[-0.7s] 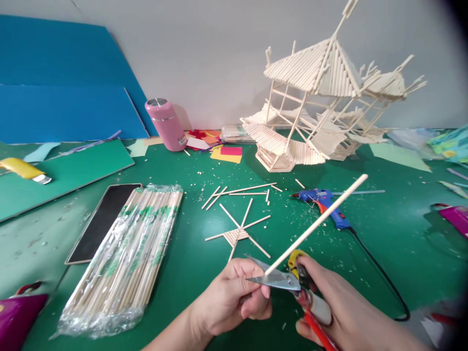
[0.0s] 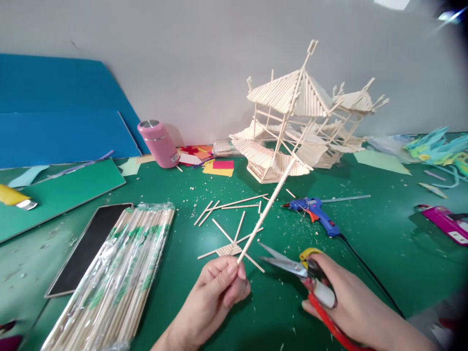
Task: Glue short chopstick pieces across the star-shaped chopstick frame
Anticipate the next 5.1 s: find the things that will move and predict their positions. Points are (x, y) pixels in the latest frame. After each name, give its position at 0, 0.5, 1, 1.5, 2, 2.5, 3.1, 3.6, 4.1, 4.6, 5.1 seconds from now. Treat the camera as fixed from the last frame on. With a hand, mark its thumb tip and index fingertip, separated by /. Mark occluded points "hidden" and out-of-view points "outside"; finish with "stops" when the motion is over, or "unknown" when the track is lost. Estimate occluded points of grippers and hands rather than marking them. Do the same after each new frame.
scissors with red and yellow handles: (314, 279) (313, 262) stops
long wooden chopstick: (266, 212) (298, 275) (313, 252) (316, 267) (318, 272) (308, 260) (262, 284) (258, 258) (257, 253) (280, 260) (276, 267)
short chopstick piece: hidden hidden hidden hidden hidden hidden (258, 284) (240, 260) (239, 260) (222, 250) (223, 245)
left hand: (239, 265)/(247, 282) (259, 287)/(264, 294) (239, 274)/(247, 276) (242, 281)/(250, 284) (243, 281)/(251, 286) (241, 272)/(245, 280) (255, 285)/(263, 299) (242, 260)/(252, 269) (242, 262)/(250, 268) (223, 252)/(230, 253) (226, 249)/(229, 248)
right hand: (309, 295)/(306, 269) (314, 288)/(304, 279) (257, 267)/(254, 270) (262, 273)/(262, 285) (263, 273)/(261, 285) (256, 266)/(253, 274) (265, 283)/(271, 297) (266, 259)/(258, 260) (265, 256)/(256, 257) (246, 305)/(238, 307) (241, 329)/(235, 324)

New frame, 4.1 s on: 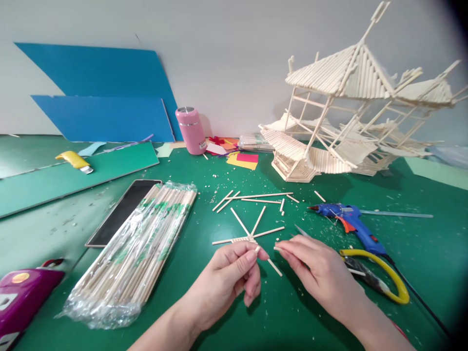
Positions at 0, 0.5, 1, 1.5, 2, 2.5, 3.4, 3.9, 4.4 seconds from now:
scissors with red and yellow handles: (352, 266) (352, 266) (352, 266) (348, 275) (353, 271) (365, 257) (367, 258) (367, 258) (360, 251)
long wooden chopstick: (277, 249) (303, 263) (296, 270) (275, 293) stops
short chopstick piece: (257, 250) (240, 234) (240, 231) (247, 235) (253, 240) (255, 241) (263, 241) stops
left hand: (260, 252)/(268, 261) (241, 236)/(248, 240) (243, 235)/(247, 236) (247, 240)/(252, 242) (254, 242)/(258, 244) (254, 244)/(260, 246) (265, 245)/(271, 255) (264, 245)/(269, 257) (263, 244)/(266, 257)
right hand: (285, 254)/(275, 253) (259, 302)/(249, 302) (249, 327)/(243, 319) (371, 290)/(360, 265) (376, 283)/(363, 257) (388, 266)/(374, 243) (275, 245)/(260, 237) (274, 249)/(262, 244) (351, 244)/(346, 225)

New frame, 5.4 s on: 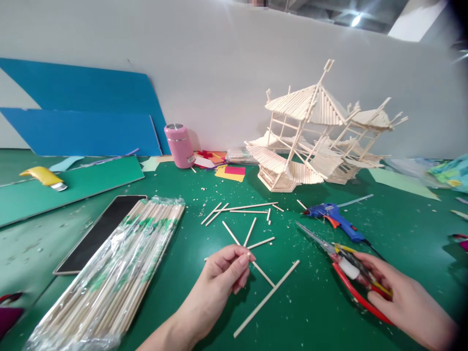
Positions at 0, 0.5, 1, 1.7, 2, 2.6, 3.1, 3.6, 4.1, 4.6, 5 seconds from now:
scissors with red and yellow handles: (346, 263) (306, 285) (299, 293) (297, 298) (298, 296) (338, 270) (334, 272) stops
short chopstick piece: (249, 253) (248, 251) (250, 262) (248, 266) (252, 270) (241, 243) (230, 235) (233, 235) (233, 236) (238, 241) (239, 242)
blue hot glue gun: (331, 214) (331, 214) (331, 214) (331, 214) (331, 214) (331, 214) (330, 216) (338, 214) (310, 251) (294, 270) (286, 274)
left hand: (251, 254)/(256, 264) (250, 256)/(254, 263) (253, 263)/(256, 270) (254, 269)/(258, 274) (255, 268)/(256, 284) (244, 247)/(245, 245) (233, 240)/(233, 243) (234, 240)/(234, 244) (234, 240)/(235, 242) (237, 245)/(239, 249) (237, 246)/(239, 251)
right hand: (369, 288)/(355, 258) (304, 296)/(300, 259) (298, 314)/(294, 262) (289, 313)/(290, 289) (289, 299)/(294, 292) (343, 273)/(350, 274) (344, 226)/(346, 217) (350, 227)/(351, 225) (325, 280)/(317, 258) (308, 306)/(301, 276) (300, 308)/(292, 283)

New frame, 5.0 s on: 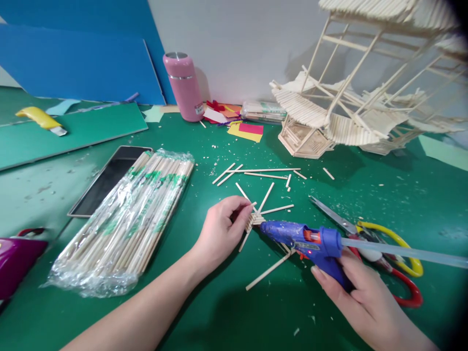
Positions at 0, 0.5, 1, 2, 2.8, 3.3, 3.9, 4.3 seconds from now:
blue hot glue gun: (313, 244) (313, 245) (315, 243) (319, 252) (315, 250) (321, 249) (327, 249) (328, 249)
right hand: (317, 274)/(310, 250) (315, 276)/(308, 250) (317, 275)/(310, 250) (317, 280)/(306, 258) (313, 281)/(306, 257) (318, 280)/(312, 256) (322, 279)/(317, 256) (324, 279)/(319, 256)

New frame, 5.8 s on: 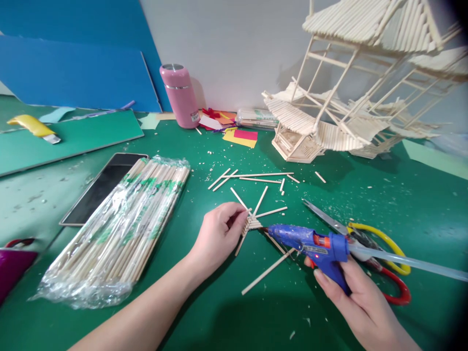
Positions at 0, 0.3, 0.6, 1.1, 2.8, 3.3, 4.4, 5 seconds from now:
short chopstick piece: (249, 210) (250, 209) (249, 210) (249, 210) (252, 213) (257, 224) (255, 231) (257, 230)
blue hot glue gun: (320, 247) (320, 247) (322, 247) (323, 244) (352, 197) (356, 199) stops
left hand: (246, 214)/(249, 220) (246, 214)/(249, 220) (248, 214)/(250, 220) (247, 213)/(249, 219) (250, 215)/(252, 219) (255, 222)/(261, 226) (247, 215)/(252, 221) (253, 229)/(257, 221)
right hand: (319, 278)/(312, 251) (320, 278)/(313, 256) (321, 277)/(316, 255) (322, 275)/(316, 256) (363, 204)/(367, 193) (266, 223)/(257, 219) (267, 231)/(260, 232) (266, 231)/(260, 224)

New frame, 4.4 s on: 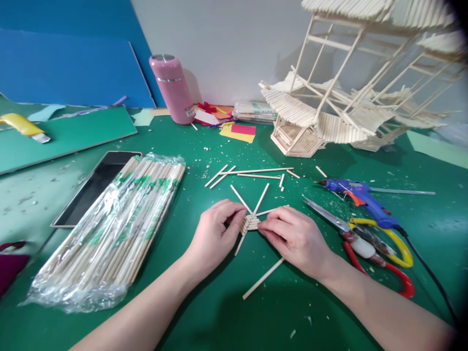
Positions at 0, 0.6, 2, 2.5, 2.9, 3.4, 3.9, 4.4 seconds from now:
left hand: (245, 213)/(250, 219) (251, 228)/(255, 219) (251, 226)/(254, 233) (252, 226)/(253, 235) (252, 225)/(253, 235) (254, 224)/(255, 234) (253, 225)/(253, 232) (251, 228)/(253, 229)

